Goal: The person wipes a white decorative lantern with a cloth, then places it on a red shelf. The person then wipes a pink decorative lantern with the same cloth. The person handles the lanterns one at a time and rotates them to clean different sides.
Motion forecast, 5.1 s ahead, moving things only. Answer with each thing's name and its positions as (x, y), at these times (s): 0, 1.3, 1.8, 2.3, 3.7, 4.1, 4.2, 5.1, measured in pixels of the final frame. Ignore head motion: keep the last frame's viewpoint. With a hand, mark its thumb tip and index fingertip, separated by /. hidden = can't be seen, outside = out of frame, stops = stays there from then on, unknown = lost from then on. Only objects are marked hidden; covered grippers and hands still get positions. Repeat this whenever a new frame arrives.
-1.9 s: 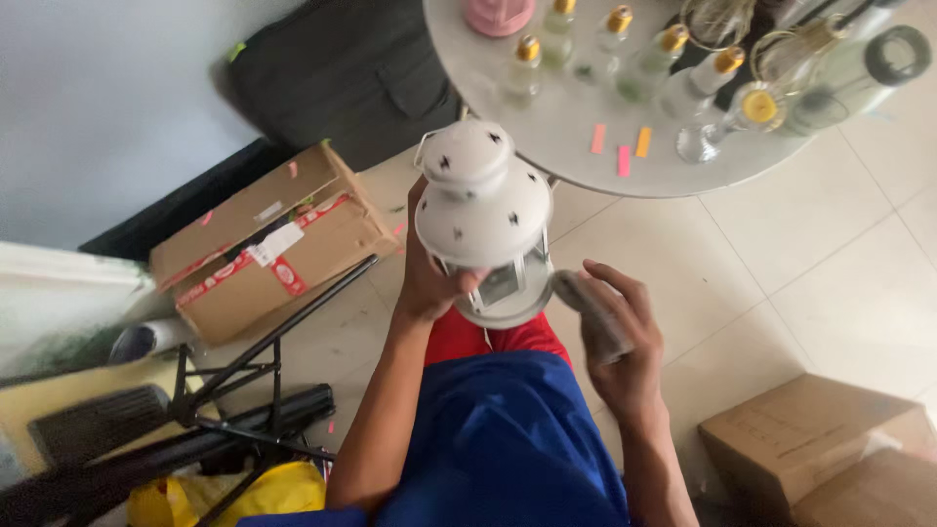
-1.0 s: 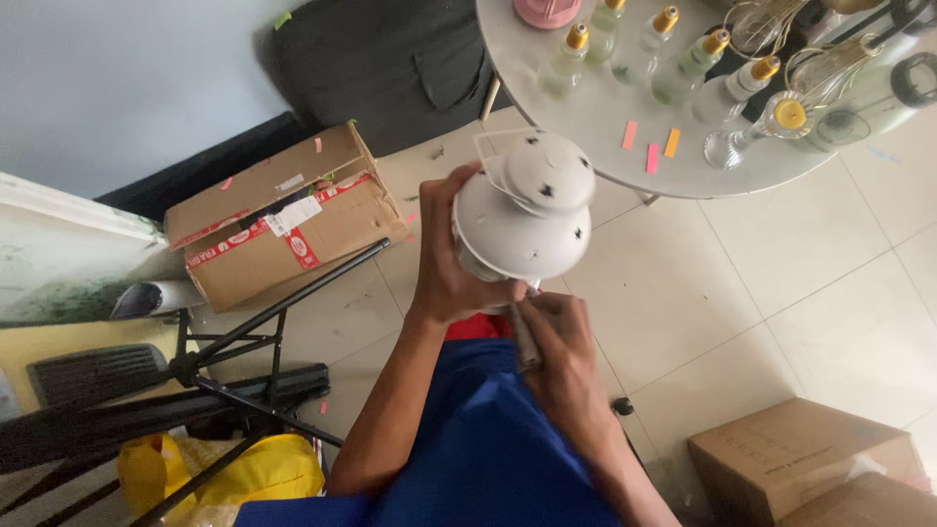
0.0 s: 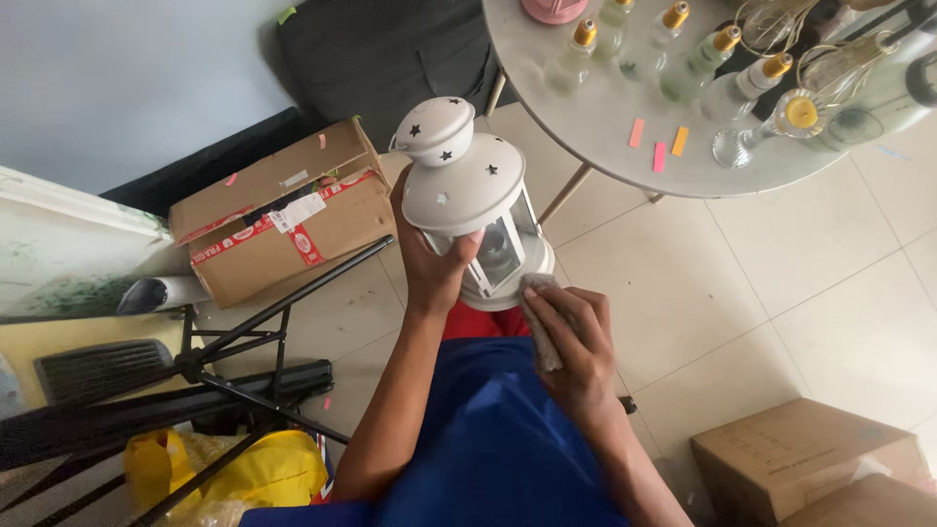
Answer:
white decorative lantern: (473, 208) (481, 207) (502, 229) (487, 225) (509, 220) (529, 219) (519, 220) (510, 210)
grey cleaning cloth: (542, 322) (546, 314) (612, 310) (586, 307) (555, 351) (560, 379) (561, 378) (560, 347)
left hand: (477, 231)/(422, 165) (489, 213)/(425, 183) (444, 272)/(450, 192) (454, 262)/(463, 205) (465, 244)/(492, 202) (472, 245)/(513, 215) (463, 247)/(512, 220) (507, 255)/(471, 183)
right hand: (530, 315)/(527, 292) (529, 303)/(530, 284) (589, 308)/(589, 266) (576, 298)/(576, 268) (529, 333)/(540, 312) (539, 355)/(545, 334) (530, 356)/(539, 337) (539, 325)/(548, 306)

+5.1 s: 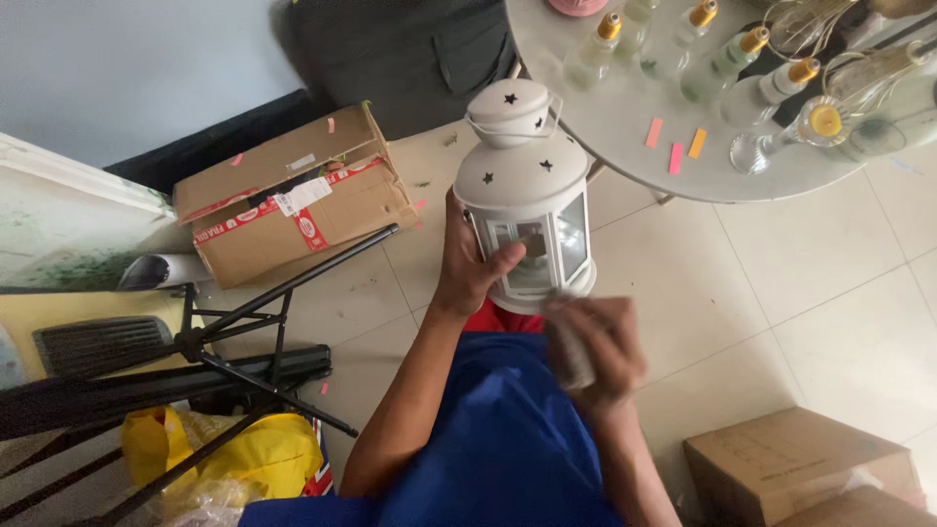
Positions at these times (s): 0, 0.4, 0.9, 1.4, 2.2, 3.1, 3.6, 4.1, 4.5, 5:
white decorative lantern: (524, 202) (519, 203) (511, 232) (512, 211) (522, 224) (507, 221) (497, 229) (499, 219) (501, 221) (501, 230)
grey cleaning cloth: (568, 346) (576, 334) (598, 320) (550, 338) (608, 321) (587, 317) (558, 309) (528, 328) (528, 324) (557, 315)
left hand: (519, 249)/(485, 173) (519, 249)/(482, 178) (488, 253)/(508, 210) (524, 231)/(511, 193) (500, 245)/(519, 217) (508, 226)/(487, 192) (478, 217)/(495, 210) (471, 211)/(500, 207) (472, 216)/(508, 214) (450, 218)/(517, 204)
right hand: (548, 322)/(558, 302) (557, 311)/(566, 295) (585, 305)/(587, 284) (532, 321)/(542, 299) (583, 303)/(598, 286) (569, 293)/(579, 279) (549, 296)/(554, 275) (519, 308)/(520, 295) (519, 303)/(523, 285) (546, 301)/(555, 285)

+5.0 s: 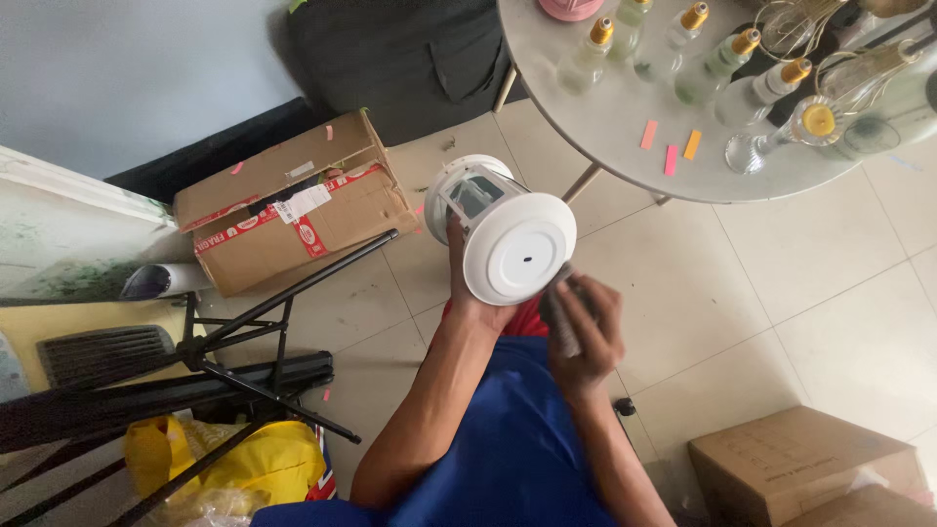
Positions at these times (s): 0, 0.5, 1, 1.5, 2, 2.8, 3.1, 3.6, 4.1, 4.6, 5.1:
grey cleaning cloth: (561, 313) (543, 301) (513, 320) (513, 323) (511, 316) (563, 276) (501, 333) (515, 304) (539, 278) (508, 315) (499, 314)
left hand: (450, 219)/(517, 204) (462, 226)/(520, 213) (464, 231)/(530, 221) (462, 225)/(530, 214) (457, 225)/(522, 211) (470, 228)/(536, 217) (462, 223)/(527, 211) (464, 231)/(530, 218) (455, 224)/(523, 206) (444, 222)/(509, 203) (454, 224)/(524, 206)
right hand: (549, 300)/(558, 283) (527, 284)/(535, 268) (507, 311)/(502, 292) (504, 323)/(499, 301) (502, 318)/(498, 301) (543, 262)/(549, 237) (498, 343)/(486, 324) (505, 295)/(498, 265) (520, 261)/(522, 237) (499, 302)/(497, 285) (485, 305)/(477, 275)

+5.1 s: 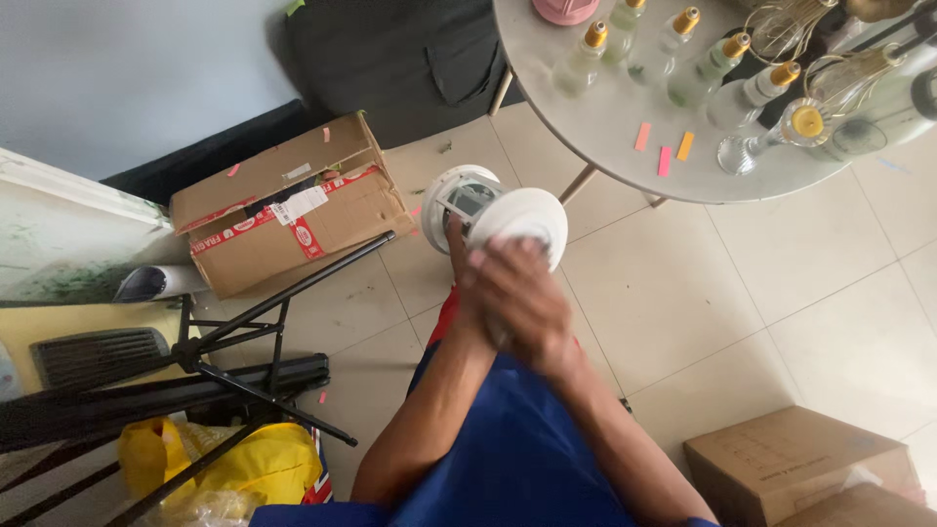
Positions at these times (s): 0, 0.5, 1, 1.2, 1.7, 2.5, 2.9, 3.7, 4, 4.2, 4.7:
white decorative lantern: (498, 220) (503, 237) (490, 227) (498, 235) (484, 209) (456, 201) (459, 206) (464, 191) (476, 176) (501, 176) (511, 143)
grey cleaning cloth: (498, 315) (576, 256) (525, 289) (573, 251) (514, 311) (554, 267) (563, 261) (566, 276) (594, 241) (621, 213) (629, 214)
left hand: (453, 227)/(523, 209) (458, 222)/(528, 205) (463, 231)/(532, 220) (452, 218)/(520, 198) (451, 219)/(491, 212) (471, 210)/(414, 188) (487, 228)/(429, 198) (497, 216)/(421, 183) (508, 207)/(468, 172) (528, 219)/(493, 167) (522, 201)/(494, 111)
right hand: (484, 306)/(476, 276) (573, 251)/(566, 219) (507, 286)/(493, 254) (574, 252)/(563, 210) (510, 293)/(508, 273) (562, 255)/(545, 231) (576, 270)/(557, 222) (562, 298)/(559, 241) (594, 249)/(584, 197) (615, 233)/(583, 170) (622, 221)/(594, 174)

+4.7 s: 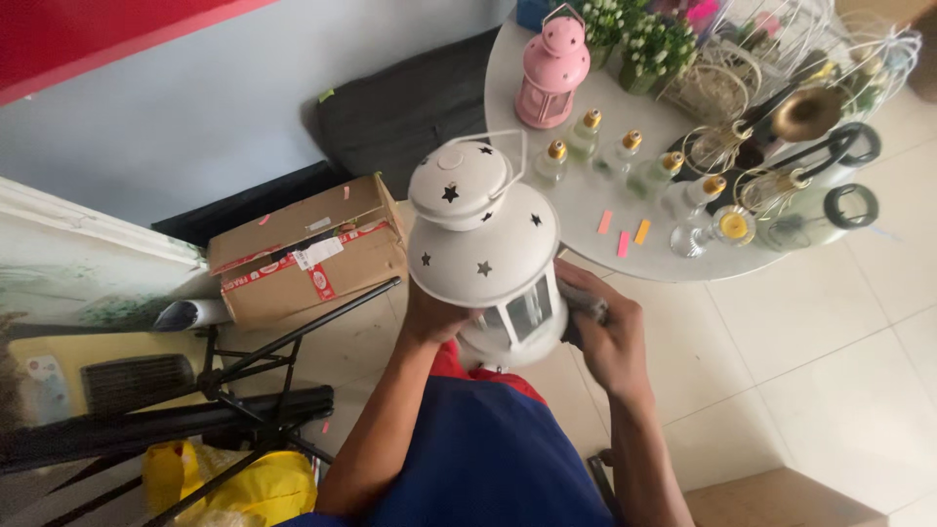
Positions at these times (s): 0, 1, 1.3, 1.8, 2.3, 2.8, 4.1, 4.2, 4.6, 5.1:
white decorative lantern: (488, 256) (430, 208) (428, 219) (439, 219) (480, 201) (529, 184) (553, 186) (545, 191) (498, 166) (465, 181)
grey cleaning cloth: (583, 307) (520, 283) (490, 291) (493, 281) (556, 273) (573, 303) (615, 217) (612, 205) (521, 192) (469, 187)
left hand: (494, 304)/(477, 227) (398, 219)/(433, 184) (392, 221)/(432, 187) (409, 215)/(442, 196) (458, 192)/(491, 167) (527, 221)/(531, 193) (521, 183)/(546, 178) (523, 187)/(532, 172) (492, 175)/(471, 156) (452, 175)/(447, 171)
right hand: (578, 312)/(555, 274) (529, 289)/(500, 252) (470, 286)/(455, 263) (465, 284)/(454, 268) (536, 275)/(520, 259) (586, 275)/(558, 258) (605, 217)/(610, 177) (597, 211)/(608, 173) (543, 218)/(524, 166) (494, 215)/(460, 164)

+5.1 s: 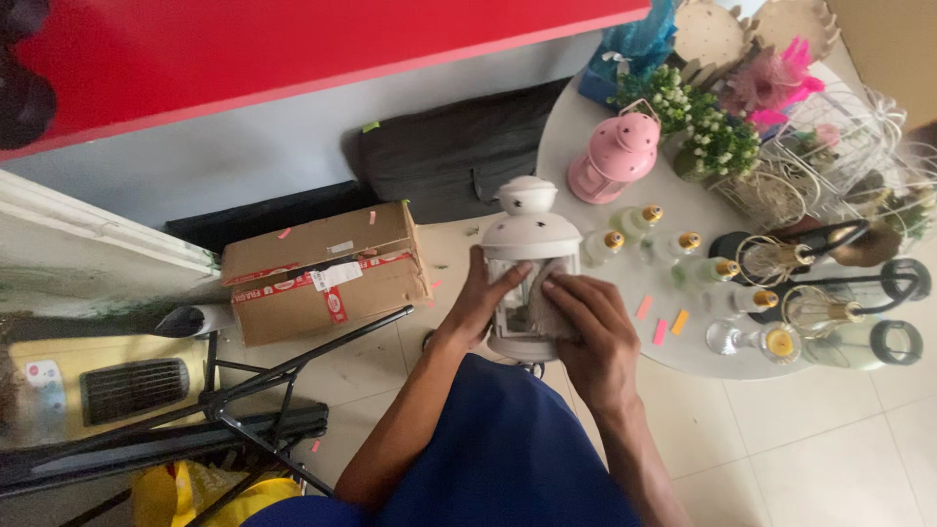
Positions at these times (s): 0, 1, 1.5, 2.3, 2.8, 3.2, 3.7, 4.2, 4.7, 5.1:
white decorative lantern: (529, 268) (504, 249) (505, 236) (495, 249) (490, 261) (505, 254) (541, 265) (591, 290) (598, 317) (634, 316)
grey cleaning cloth: (550, 302) (505, 262) (479, 270) (476, 287) (478, 291) (484, 291) (516, 323) (732, 329) (699, 206) (685, 221)
left hand: (521, 266)/(507, 248) (460, 247)/(485, 229) (460, 242)/(491, 241) (441, 239)/(508, 249) (447, 247)/(490, 241) (473, 255)/(485, 206) (529, 261)/(510, 213) (558, 278)/(584, 273) (581, 317)/(581, 286) (642, 353)/(601, 272)
right hand: (568, 331)/(549, 282) (526, 296)/(502, 242) (498, 305)/(469, 266) (498, 314)/(473, 273) (498, 323)/(474, 281) (495, 328)/(477, 288) (520, 352)/(504, 315) (742, 328)/(740, 320) (701, 206)/(710, 198) (715, 253)/(708, 239)

